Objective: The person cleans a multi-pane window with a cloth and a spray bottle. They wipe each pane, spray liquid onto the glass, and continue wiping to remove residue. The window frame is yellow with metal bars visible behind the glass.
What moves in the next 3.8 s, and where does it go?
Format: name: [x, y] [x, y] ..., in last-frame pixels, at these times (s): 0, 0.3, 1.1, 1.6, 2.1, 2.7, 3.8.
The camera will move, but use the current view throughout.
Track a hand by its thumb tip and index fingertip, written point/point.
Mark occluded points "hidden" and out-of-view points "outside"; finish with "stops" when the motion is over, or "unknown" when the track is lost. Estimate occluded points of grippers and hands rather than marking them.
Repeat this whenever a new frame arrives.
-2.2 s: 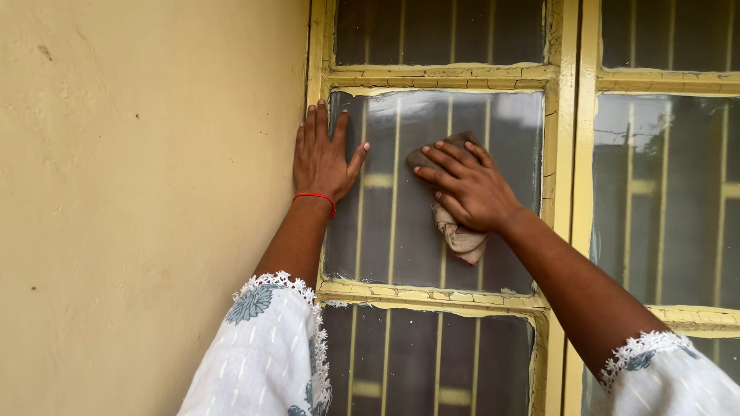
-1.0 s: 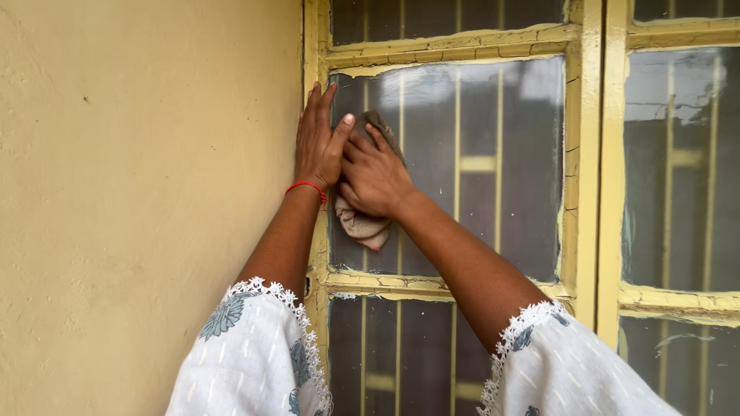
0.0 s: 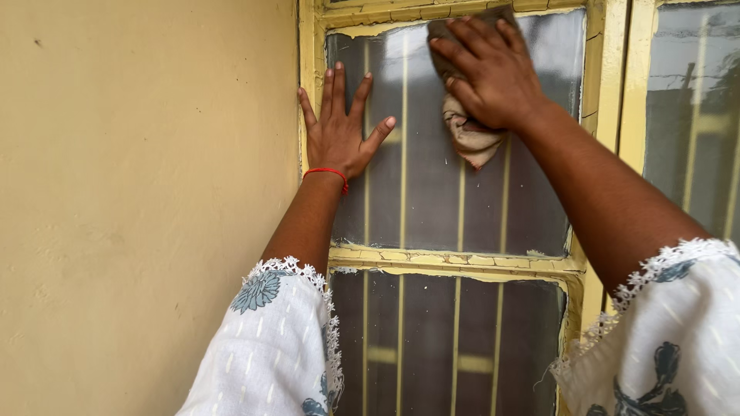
gray-brown cleaning cloth: [472, 83] [509, 81] [523, 158] [535, 101] [533, 207] [505, 138] [487, 213]
left hand: [394, 121]/[368, 73] [398, 127]/[369, 72] [394, 123]/[366, 73] [393, 128]/[366, 78] [390, 176]/[369, 134] [388, 189]/[370, 147] [389, 211]/[373, 168]
right hand: [451, 81]/[438, 37] [497, 60]/[500, 10] [500, 155]/[512, 107] [513, 97]/[526, 46] [502, 210]/[508, 166] [477, 132]/[489, 75] [491, 217]/[439, 214]

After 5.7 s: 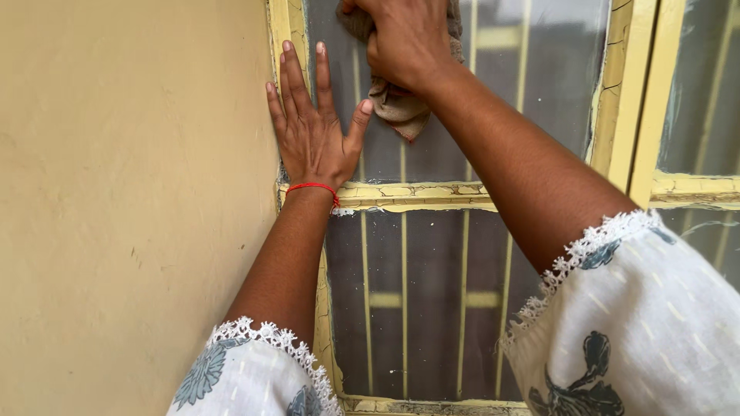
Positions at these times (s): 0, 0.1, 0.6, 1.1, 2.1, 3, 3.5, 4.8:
gray-brown cleaning cloth: [401, 67] [392, 73] [395, 194] [549, 195] [528, 92] [448, 246] [431, 254] [392, 249]
left hand: [369, 100]/[318, 48] [357, 92]/[308, 44] [365, 124]/[343, 80] [367, 150]/[345, 99] [364, 155]/[340, 102] [367, 222]/[351, 177] [380, 232]/[349, 186] [378, 250]/[336, 193]
right hand: [383, 29]/[351, 11] [371, 52]/[341, 31] [358, 194]/[334, 165] [518, 188]/[484, 173] [498, 88]/[501, 24] [409, 265]/[400, 218] [400, 280]/[378, 243] [355, 253]/[356, 210]

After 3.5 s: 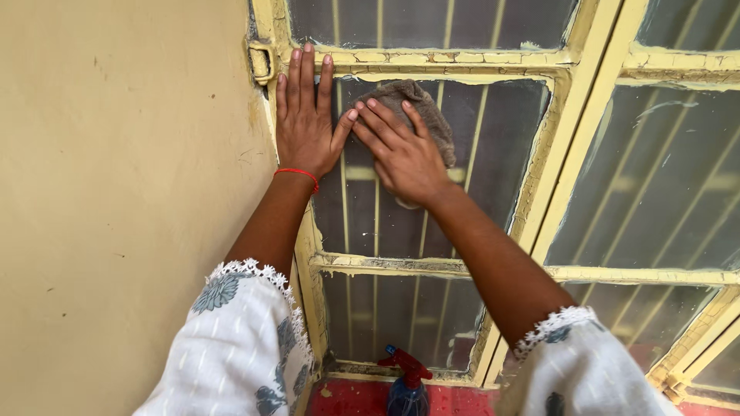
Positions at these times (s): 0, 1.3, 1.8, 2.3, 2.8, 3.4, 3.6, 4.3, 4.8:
gray-brown cleaning cloth: [405, 133] [368, 127] [360, 159] [388, 237] [435, 129] [440, 239] [442, 156] [442, 264] [456, 262]
left hand: [356, 107]/[325, 55] [352, 122]/[311, 61] [342, 139]/[326, 89] [349, 165]/[338, 125] [348, 165]/[339, 128] [349, 165]/[339, 127] [348, 166]/[338, 127] [365, 183]/[340, 150] [445, 250]/[426, 236]
right hand: [374, 157]/[354, 118] [332, 129]/[333, 83] [328, 175]/[314, 150] [374, 258]/[347, 238] [418, 127]/[399, 91] [427, 259]/[391, 247] [428, 168]/[395, 145] [430, 260]/[400, 261] [462, 236]/[455, 219]

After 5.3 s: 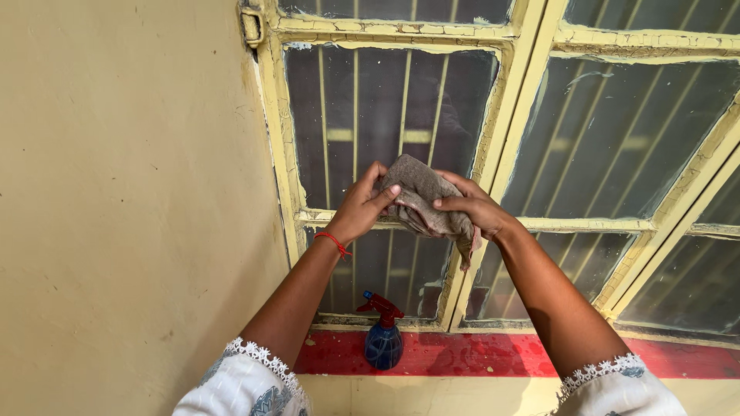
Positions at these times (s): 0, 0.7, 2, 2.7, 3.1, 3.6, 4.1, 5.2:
gray-brown cleaning cloth: [424, 201] [457, 92] [411, 98] [425, 104] [421, 125] [423, 109] [406, 177] [393, 191]
left hand: [399, 187]/[392, 184] [350, 112]/[345, 70] [349, 110]/[345, 68] [348, 110]/[346, 70] [347, 108]/[345, 69] [348, 109]/[345, 69] [347, 109]/[345, 69] [332, 114]/[333, 69]
right hand: [435, 204]/[427, 175] [403, 122]/[429, 62] [369, 119]/[367, 91] [388, 132]/[381, 100] [387, 148]/[381, 117] [390, 136]/[380, 105] [379, 204]/[365, 179] [374, 214]/[357, 193]

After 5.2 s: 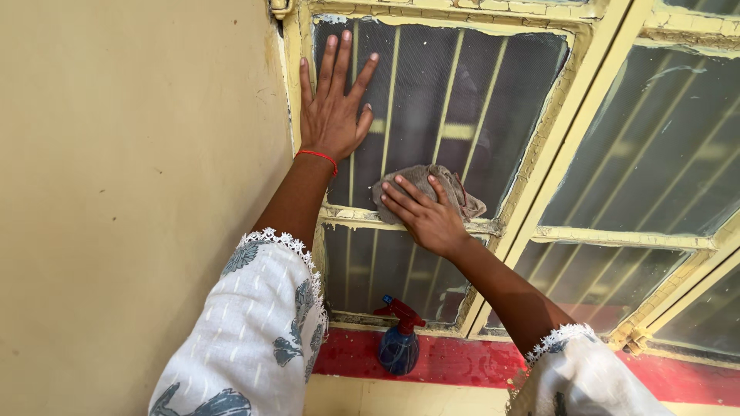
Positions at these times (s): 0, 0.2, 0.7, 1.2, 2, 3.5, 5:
gray-brown cleaning cloth: [425, 196] [434, 185] [402, 116] [404, 195] [374, 171] [494, 153] [484, 146]
left hand: [364, 108]/[370, 56] [349, 115]/[347, 60] [345, 122]/[342, 68] [349, 121]/[343, 66] [344, 125]/[329, 64] [411, 127]/[414, 73] [418, 125]/[416, 75]
right hand: [403, 220]/[385, 197] [413, 207]/[388, 182] [372, 139]/[359, 101] [383, 220]/[361, 202] [347, 195]/[327, 172] [469, 171]/[457, 131] [450, 163]/[447, 124]

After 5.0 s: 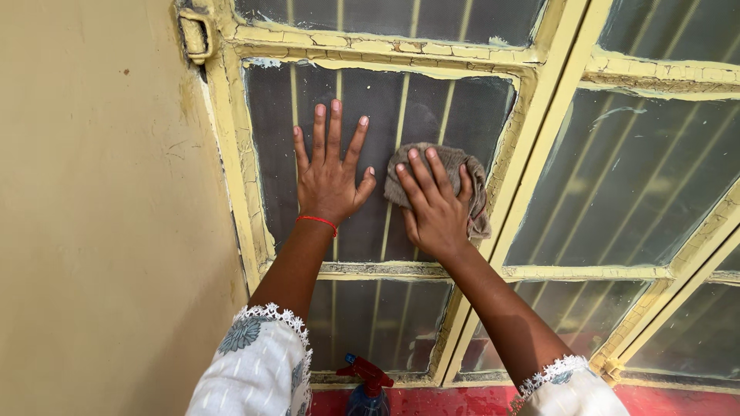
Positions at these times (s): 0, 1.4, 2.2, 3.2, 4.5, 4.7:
gray-brown cleaning cloth: [439, 187] outside outside outside outside outside
left hand: [369, 167]/[363, 116] outside outside outside outside outside
right hand: [406, 205]/[400, 166] outside [425, 38]/outside outside outside outside

